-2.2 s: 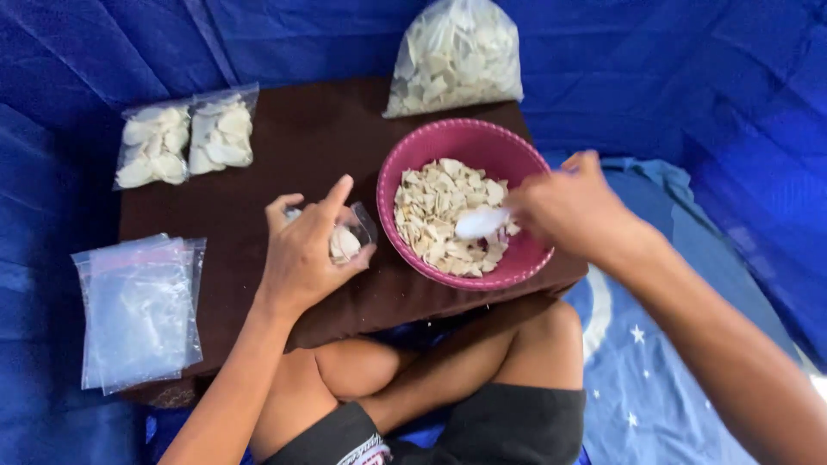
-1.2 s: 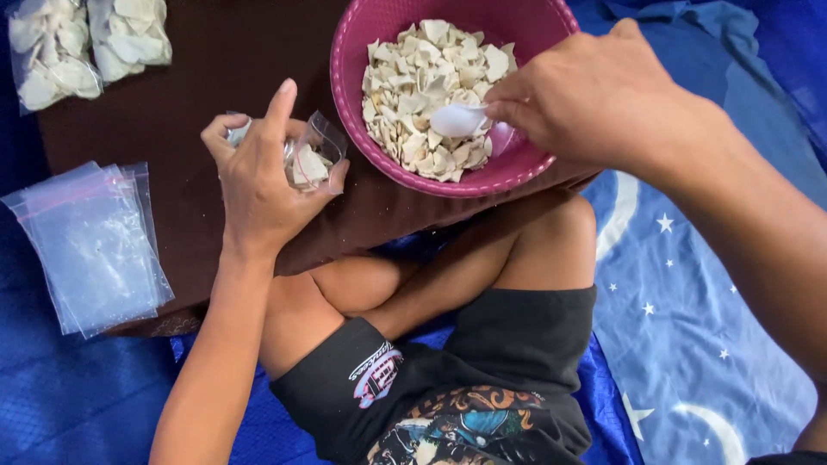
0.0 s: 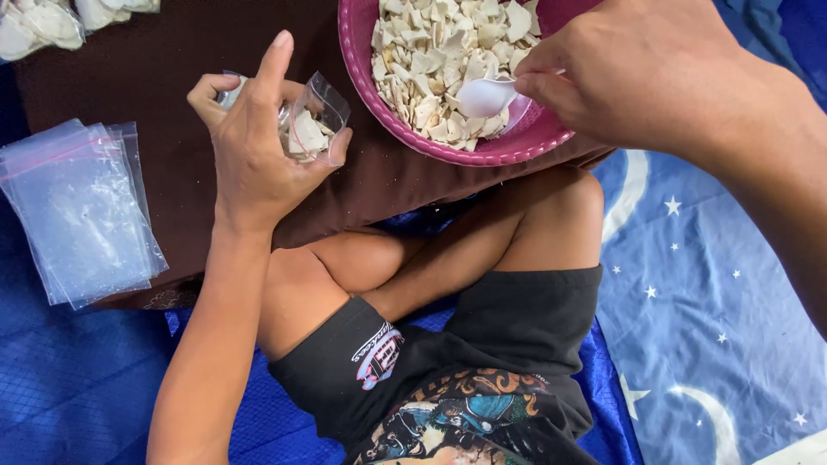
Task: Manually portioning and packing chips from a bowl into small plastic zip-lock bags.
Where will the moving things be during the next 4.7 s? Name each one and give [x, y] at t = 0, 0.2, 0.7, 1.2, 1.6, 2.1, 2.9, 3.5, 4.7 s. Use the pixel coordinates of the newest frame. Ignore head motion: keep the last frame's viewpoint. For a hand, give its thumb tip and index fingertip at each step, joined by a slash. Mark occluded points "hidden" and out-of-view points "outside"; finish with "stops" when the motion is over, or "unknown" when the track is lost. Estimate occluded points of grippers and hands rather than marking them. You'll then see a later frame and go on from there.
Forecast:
white plastic spoon: [499, 93] [501, 93] [494, 95] [550, 86] [489, 81] [483, 69] [476, 9] [436, 33] hidden
small zip-lock bag of chips: [298, 124] [299, 125] [299, 128] [287, 123] [284, 127] [291, 127] [283, 121] [281, 124] [268, 110]
left hand: [346, 118]/[284, 40] [345, 118]/[285, 42] [349, 119]/[286, 43] [337, 123]/[276, 40] [339, 130]/[280, 45] [335, 132]/[277, 45] [339, 131]/[271, 41] [331, 131]/[266, 42] [316, 120]/[216, 1]
right hand: [543, 73]/[555, 77] [548, 74]/[555, 73] [535, 74]/[545, 73] [584, 41]/[607, 41] [519, 56]/[551, 78] [527, 41]/[528, 52] outside [460, 9]/[471, 14] [298, 76]/[372, 17]

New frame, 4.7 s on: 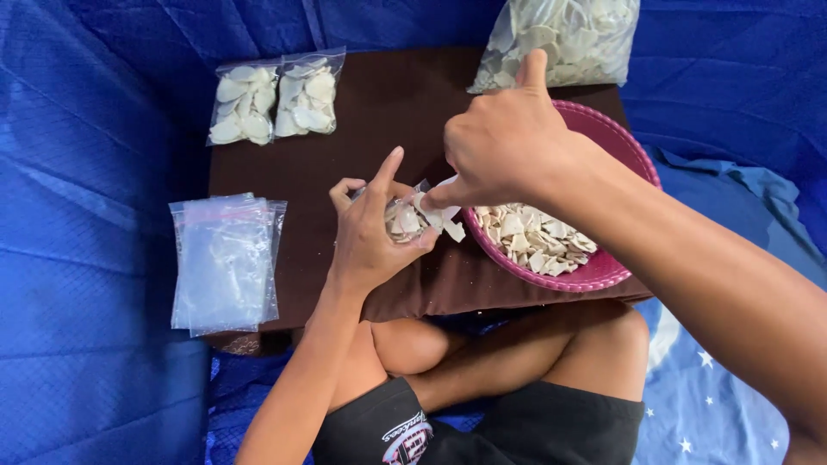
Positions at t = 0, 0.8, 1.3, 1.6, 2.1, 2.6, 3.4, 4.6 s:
small zip-lock bag of chips: [403, 217] [397, 220] [374, 208] [372, 208] [369, 207] [369, 228] [467, 314] [662, 368]
small pale chip piece: [454, 231] [440, 261] hidden hidden hidden hidden hidden hidden
left hand: [430, 228]/[398, 153] [428, 241]/[407, 155] [415, 223]/[358, 139] [416, 224]/[357, 136] [406, 224]/[355, 140] [351, 207]/[339, 159] [416, 274]/[419, 262] [607, 301]/[605, 293]
right hand: [430, 199]/[488, 171] [540, 157]/[574, 159] [437, 267]/[438, 267] [419, 211]/[416, 201] [376, 249]/[389, 219] [405, 226]/[401, 225] [526, 291]/[565, 247] [752, 355]/[772, 306]

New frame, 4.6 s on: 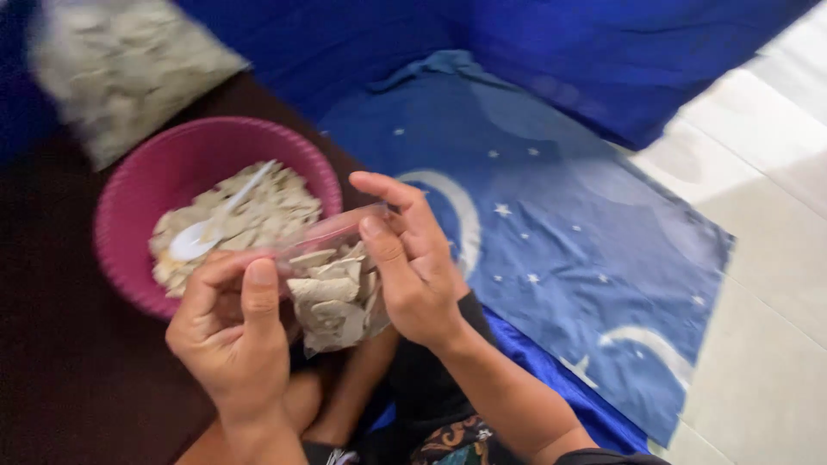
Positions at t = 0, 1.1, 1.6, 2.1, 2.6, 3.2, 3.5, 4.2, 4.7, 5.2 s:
small zip-lock bag of chips: [335, 287] outside outside outside [36, 373] [76, 374] [82, 389] [12, 463] [43, 429] [56, 410]
left hand: [263, 269]/[258, 263] outside outside outside outside outside/[15, 376] outside/[22, 388] outside outside [3, 459]/outside
right hand: [364, 230]/[355, 182] outside outside outside [27, 297]/[2, 333] [34, 307]/[28, 298] [20, 375]/[7, 313] [31, 383]/[41, 388] [71, 342]/[73, 354] [82, 334]/[76, 323]

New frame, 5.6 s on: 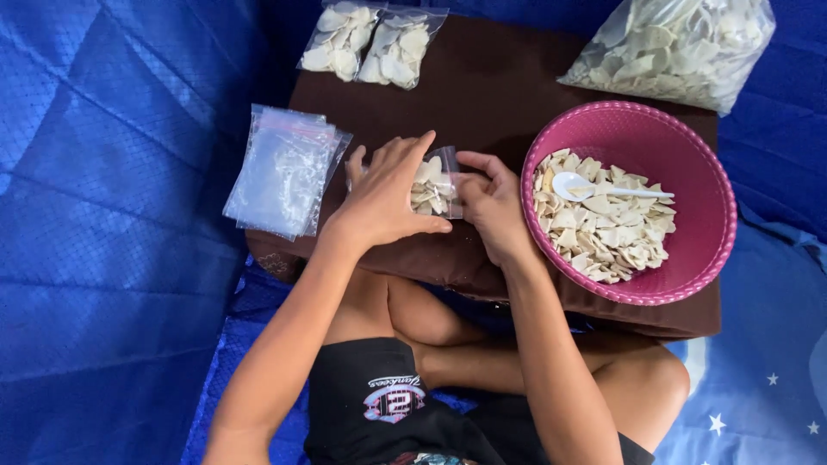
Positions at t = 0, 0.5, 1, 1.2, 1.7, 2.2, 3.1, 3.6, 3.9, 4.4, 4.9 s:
small zip-lock bag of chips: [426, 185] [429, 177] [415, 206] [406, 202] [406, 199] [399, 195] [399, 194] [399, 196] [398, 196] [398, 199] [396, 204]
left hand: [448, 229]/[429, 134] [441, 215]/[440, 124] [446, 170]/[429, 135] [432, 151]/[431, 159] [421, 152]/[429, 155] [414, 140]/[419, 146] [414, 144]/[418, 147] [412, 142]/[416, 147] [413, 142]/[415, 149] [415, 146]/[417, 153] [416, 158]/[420, 165]
right hand: [459, 183]/[461, 155] [471, 168]/[450, 184] [458, 182]/[456, 177] [453, 189]/[453, 174] [456, 187]/[463, 165] [451, 196]/[450, 186] [454, 194]/[456, 171] [456, 195]/[450, 196] [457, 197]/[450, 201] [452, 193]/[447, 199] [449, 190]/[446, 197]

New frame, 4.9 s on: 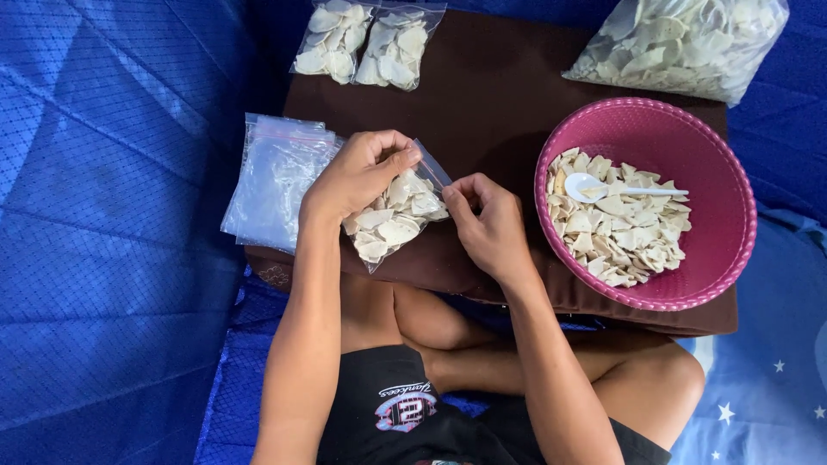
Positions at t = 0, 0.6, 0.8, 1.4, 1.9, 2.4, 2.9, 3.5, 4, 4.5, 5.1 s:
small zip-lock bag of chips: [395, 209] [396, 209] [395, 210] [408, 208] [422, 220] [425, 222] [426, 221] [430, 217] [426, 200] [419, 179] [440, 178]
left hand: [416, 161]/[420, 168] [423, 172]/[422, 175] [423, 170]/[423, 173] [404, 154]/[406, 154] [406, 170]/[409, 173] [413, 177]/[414, 174] [411, 177]/[414, 174] [398, 166]/[414, 163] [393, 166]/[386, 133] [423, 199]/[390, 138] [447, 205]/[435, 186]
right hand: [451, 193]/[447, 200] [449, 194]/[445, 199] [449, 190]/[444, 195] [454, 171]/[450, 181] [446, 168]/[443, 176] [448, 173]/[444, 175] [452, 172]/[448, 172] [460, 166]/[455, 166] [433, 182]/[453, 149] [455, 180]/[473, 154] [458, 196]/[460, 174]

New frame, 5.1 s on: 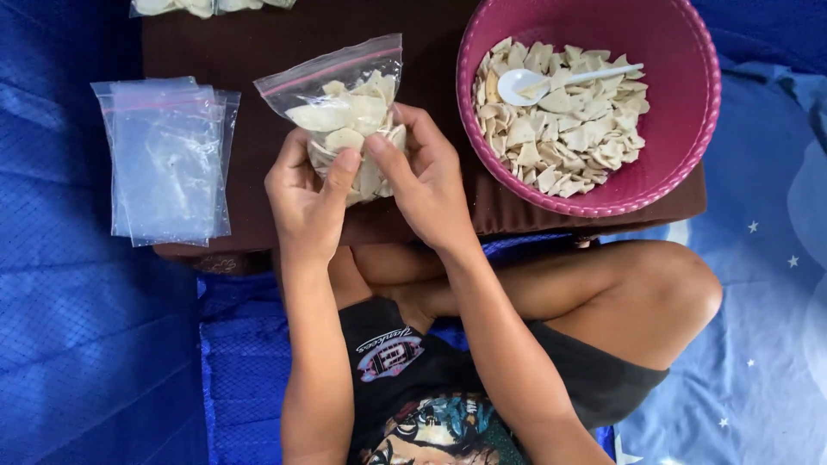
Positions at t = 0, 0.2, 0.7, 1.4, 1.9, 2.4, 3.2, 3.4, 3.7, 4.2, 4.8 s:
small zip-lock bag of chips: [342, 120] [339, 118] [339, 129] [328, 134] [364, 115] [332, 107] outside outside outside stops
left hand: [360, 153]/[343, 131] [356, 147]/[344, 131] [357, 149]/[344, 113] [247, 152]/[261, 92] [241, 151]/[251, 108] [316, 122]/[279, 93] outside outside outside outside outside
right hand: [368, 140]/[368, 109] [366, 147]/[371, 108] [375, 147]/[374, 109] [338, 148]/[340, 80] [389, 77]/[329, 88] [344, 115]/[380, 70] outside outside [336, 9]/outside [340, 3]/outside [335, 12]/outside

